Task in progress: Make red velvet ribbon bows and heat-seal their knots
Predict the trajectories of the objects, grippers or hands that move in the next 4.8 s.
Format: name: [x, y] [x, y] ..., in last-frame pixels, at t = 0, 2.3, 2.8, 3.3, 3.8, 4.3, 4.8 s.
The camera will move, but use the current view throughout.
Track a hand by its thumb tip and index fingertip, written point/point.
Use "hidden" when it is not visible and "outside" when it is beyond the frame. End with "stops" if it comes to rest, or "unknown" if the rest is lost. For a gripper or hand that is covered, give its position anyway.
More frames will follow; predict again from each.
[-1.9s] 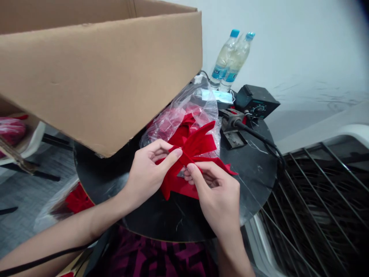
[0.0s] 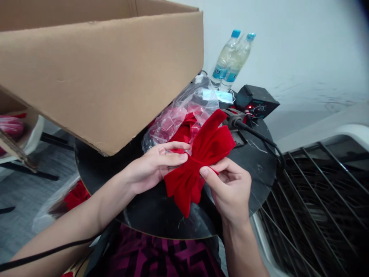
red velvet ribbon bow: [193, 162] [180, 162] [180, 171] [182, 173] [180, 176] stops
short red velvet strip: [194, 163] [189, 166] [187, 176] [183, 172] [181, 175] [182, 176] [179, 176]
left hand: [190, 156]/[188, 147] [184, 160]/[177, 161] [182, 166]/[178, 168] [191, 176]/[179, 176] [186, 181]/[180, 155] [186, 186]/[184, 154] [185, 184]/[183, 156]
right hand: [199, 168]/[207, 173] [192, 261]/[173, 257] [209, 189]/[190, 181] [203, 188]/[188, 180] [192, 183]/[186, 179] [191, 177]/[188, 178] [188, 181]/[185, 171]

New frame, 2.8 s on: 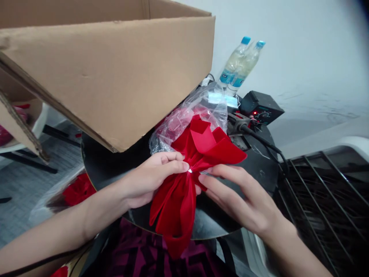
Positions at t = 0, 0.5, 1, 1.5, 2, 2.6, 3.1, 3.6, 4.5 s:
red velvet ribbon bow: [190, 171] [192, 174] [189, 177] [190, 177] [188, 177] [186, 164] [187, 163] [188, 164] [181, 149]
short red velvet strip: [197, 176] [192, 172] [190, 175] [191, 176] [188, 176] [185, 163] [187, 163] [188, 164] [183, 153]
left hand: [192, 166]/[188, 168] [202, 177]/[188, 176] [196, 181]/[189, 155] [195, 187]/[194, 155] [194, 185]/[192, 156] [188, 168]/[188, 159] [190, 171]/[189, 167] [192, 172]/[189, 166] [186, 149]/[182, 144]
right hand: [218, 190]/[201, 182] [212, 190]/[197, 181] [201, 184]/[195, 179] [200, 177]/[197, 179] [198, 182]/[194, 172] [207, 173]/[204, 167] [195, 170]/[195, 168] [203, 170]/[202, 171] [189, 162]/[185, 160]

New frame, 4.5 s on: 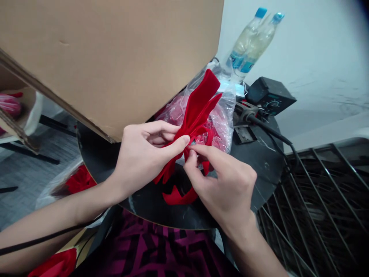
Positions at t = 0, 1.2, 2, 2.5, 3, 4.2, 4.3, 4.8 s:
red velvet ribbon bow: [184, 138] [186, 135] [185, 141] [192, 120] [204, 106] [187, 102] [184, 108] [192, 137]
short red velvet strip: [187, 143] [188, 142] [185, 140] [192, 119] [203, 102] [187, 99] [183, 105] [193, 137]
left hand: [190, 139]/[185, 134] [187, 140]/[182, 128] [185, 149]/[182, 135] [198, 125]/[195, 123] [214, 105]/[205, 113] [206, 108]/[193, 112] [201, 112]/[189, 117] [199, 146]/[189, 145]
right hand: [193, 153]/[188, 151] [192, 151]/[187, 152] [213, 148]/[221, 127] [217, 173]/[214, 153] [236, 198]/[245, 187] [224, 140]/[219, 116] [226, 148]/[216, 128] [209, 151]/[207, 151]

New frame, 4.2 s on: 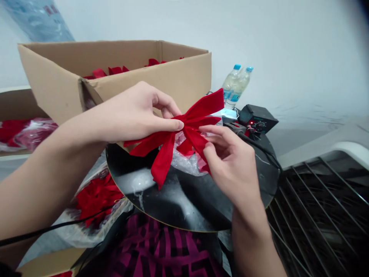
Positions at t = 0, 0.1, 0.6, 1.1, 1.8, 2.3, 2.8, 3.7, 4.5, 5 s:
red velvet ribbon bow: [182, 123] [180, 126] [185, 140] [186, 150] [194, 155] [197, 156] [198, 153] [198, 157] [193, 152] [192, 156]
short red velvet strip: [181, 122] [180, 124] [185, 140] [187, 150] [195, 156] [197, 156] [198, 153] [199, 154] [193, 153] [192, 156]
black soldering iron: [249, 141] [249, 141] [249, 141] [249, 141] [249, 141] [249, 141] [249, 141] [249, 141] [251, 139] [280, 153]
left hand: [189, 125]/[185, 128] [187, 127]/[183, 130] [188, 144]/[184, 146] [184, 158]/[186, 155] [196, 158]/[198, 140] [194, 155]/[197, 157] [197, 151]/[196, 152] [198, 154]/[198, 154] [192, 153]/[193, 152] [190, 158]/[193, 154]
right hand: [205, 144]/[199, 130] [207, 149]/[198, 136] [195, 150]/[193, 148] [201, 159]/[199, 157] [208, 162]/[208, 160] [207, 159]/[206, 161] [213, 159]/[210, 157] [241, 168]/[237, 169] [241, 136]/[247, 134] [274, 149]/[282, 151]

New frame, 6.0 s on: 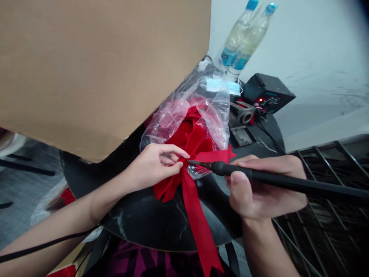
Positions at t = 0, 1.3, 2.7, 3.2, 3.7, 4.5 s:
black soldering iron: [251, 175] [246, 184] [237, 181] [246, 184] [339, 147] [264, 123]
right hand: [229, 169]/[240, 165] [225, 177]/[235, 173] [215, 174]/[225, 173] [233, 176]/[239, 177] [340, 141]/[352, 143] [249, 124]/[255, 117]

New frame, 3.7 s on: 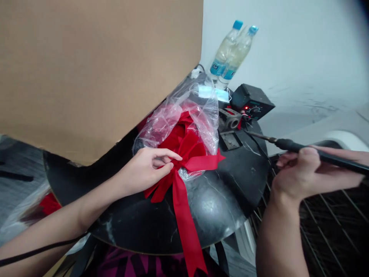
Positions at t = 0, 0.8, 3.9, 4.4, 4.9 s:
black soldering iron: [306, 151] [248, 129] [246, 131] stops
red velvet ribbon bow: hidden hidden outside [115, 154] [164, 184]
left hand: [174, 166]/[181, 161] [176, 169]/[183, 156] outside unknown
right hand: [306, 146]/[315, 148] [236, 129]/[241, 123] unknown

